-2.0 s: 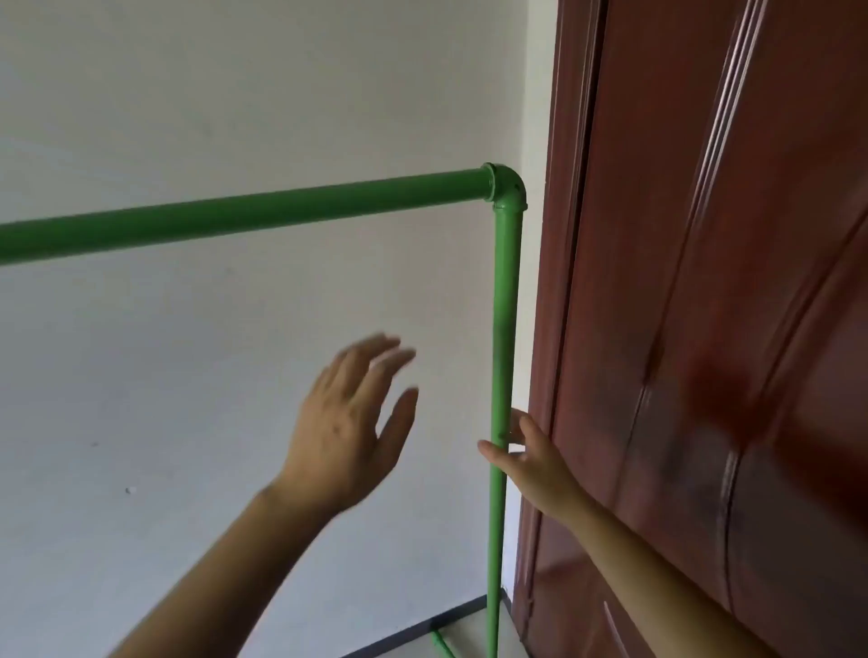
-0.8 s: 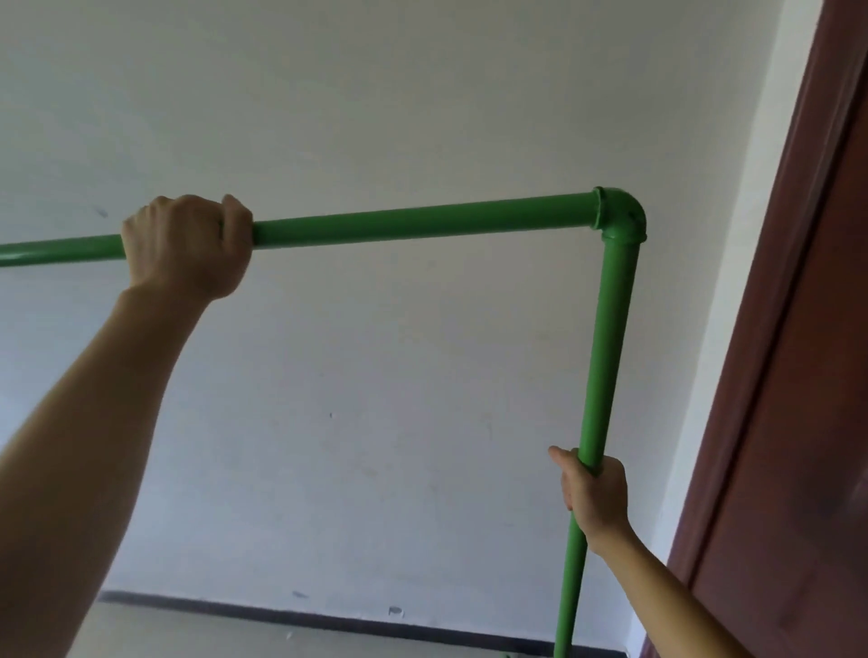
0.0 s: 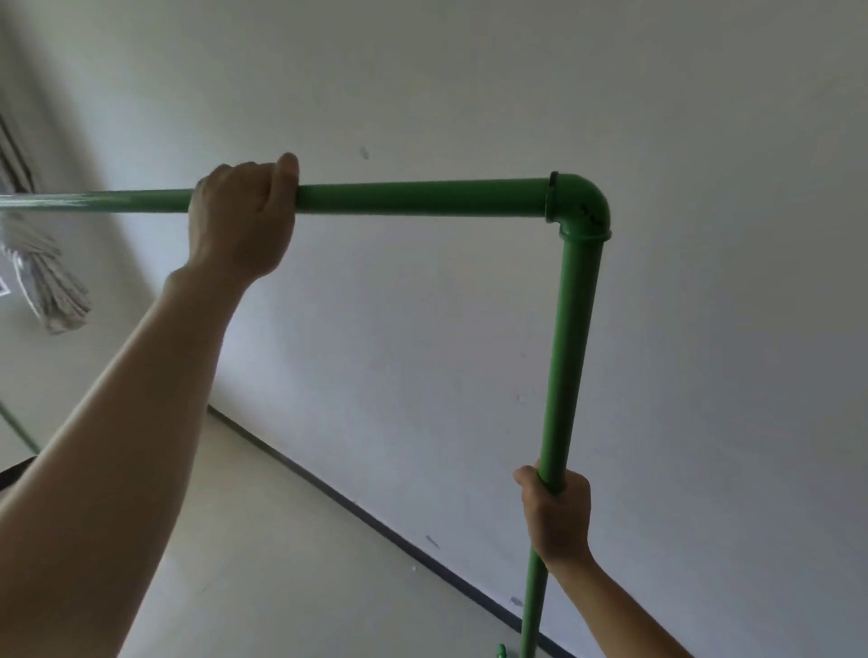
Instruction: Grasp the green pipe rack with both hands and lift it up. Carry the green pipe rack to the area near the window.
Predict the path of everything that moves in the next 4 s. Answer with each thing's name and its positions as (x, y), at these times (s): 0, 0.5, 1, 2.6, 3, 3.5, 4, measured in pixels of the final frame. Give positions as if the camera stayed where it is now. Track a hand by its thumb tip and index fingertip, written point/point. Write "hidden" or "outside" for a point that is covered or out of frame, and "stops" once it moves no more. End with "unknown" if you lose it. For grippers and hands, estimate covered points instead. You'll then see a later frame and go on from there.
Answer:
green pipe rack: (427, 198) (319, 194) (308, 187) (56, 187) (11, 187) outside (18, 167)
left hand: (280, 150)/(271, 215) (248, 167)/(239, 205) (239, 160)/(235, 198) outside outside outside outside
right hand: (517, 478)/(542, 504) (397, 389)/(418, 422) (376, 349)/(394, 366) (172, 297)/(190, 306) (127, 285)/(143, 292) (72, 269)/(89, 276) (117, 255)/(133, 261)

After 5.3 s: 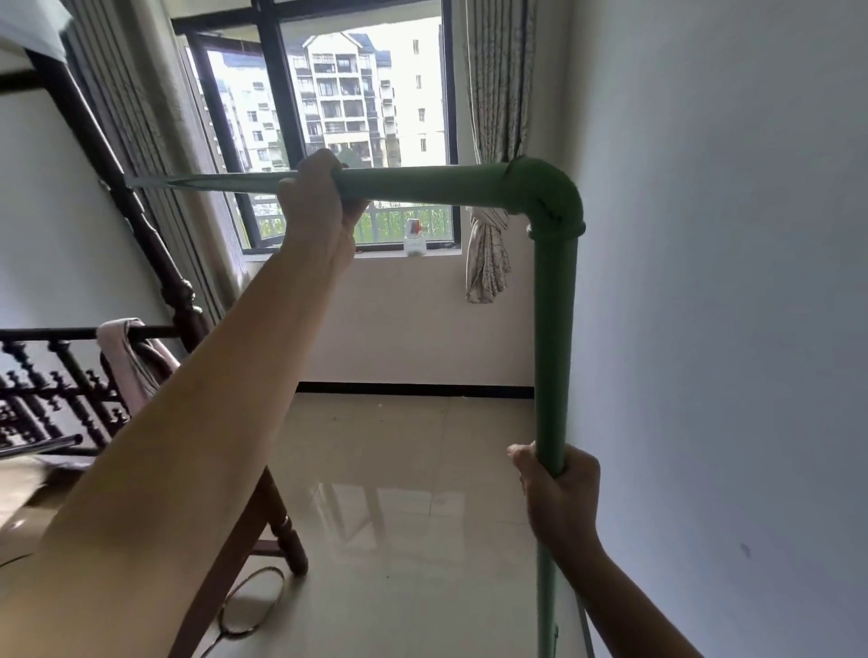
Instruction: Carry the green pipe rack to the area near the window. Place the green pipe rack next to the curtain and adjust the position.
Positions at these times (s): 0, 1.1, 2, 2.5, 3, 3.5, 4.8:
green pipe rack: (414, 185) (423, 170) (460, 152) (481, 154) (484, 156) (488, 155) (500, 154)
left hand: (344, 173)/(331, 170) (379, 158)/(353, 156) (438, 153)/(426, 149) (461, 156)/(450, 152) (466, 157)/(456, 153) (470, 154)/(460, 154) (484, 156)/(473, 154)
right hand: (513, 446)/(530, 483) (471, 302)/(479, 318) (495, 235)/(503, 247) (508, 217)/(511, 226) (509, 213)/(511, 220) (513, 217)/(515, 223) (528, 220)/(533, 224)

